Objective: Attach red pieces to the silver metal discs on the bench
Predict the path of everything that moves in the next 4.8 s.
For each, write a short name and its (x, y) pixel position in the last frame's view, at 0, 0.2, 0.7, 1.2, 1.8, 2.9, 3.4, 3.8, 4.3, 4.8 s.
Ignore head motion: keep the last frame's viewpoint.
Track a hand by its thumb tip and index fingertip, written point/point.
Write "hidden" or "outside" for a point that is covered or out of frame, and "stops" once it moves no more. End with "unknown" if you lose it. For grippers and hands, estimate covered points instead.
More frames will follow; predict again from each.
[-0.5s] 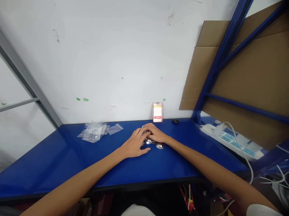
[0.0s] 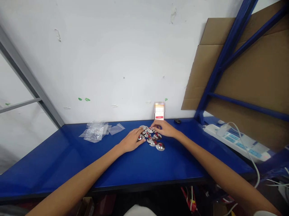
pile of silver and red round badges: (151, 137) (150, 136) (150, 135) (148, 134) (148, 136) (147, 135) (147, 135) (147, 135) (146, 134) (141, 135)
left hand: (146, 140)/(146, 130) (143, 138)/(146, 130) (143, 133)/(144, 130) (140, 132)/(142, 132) (145, 133)/(143, 135) (147, 136)/(142, 138) (146, 136)/(146, 136) (144, 136)/(142, 137) (139, 133)/(139, 135) (120, 128)/(123, 126)
right hand: (152, 128)/(151, 129) (159, 140)/(159, 138) (159, 147)/(156, 143) (155, 139)/(155, 138) (148, 129)/(147, 129) (149, 136)/(148, 135) (151, 137)/(150, 135) (149, 139)/(147, 133) (147, 140)/(144, 130) (150, 135)/(148, 128)

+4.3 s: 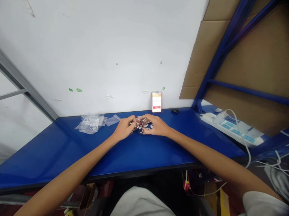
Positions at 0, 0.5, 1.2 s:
small clear plastic bag: (112, 120) (116, 119) (130, 117)
left hand: (135, 123)/(135, 126) (116, 120)/(119, 117) (124, 115)/(121, 112)

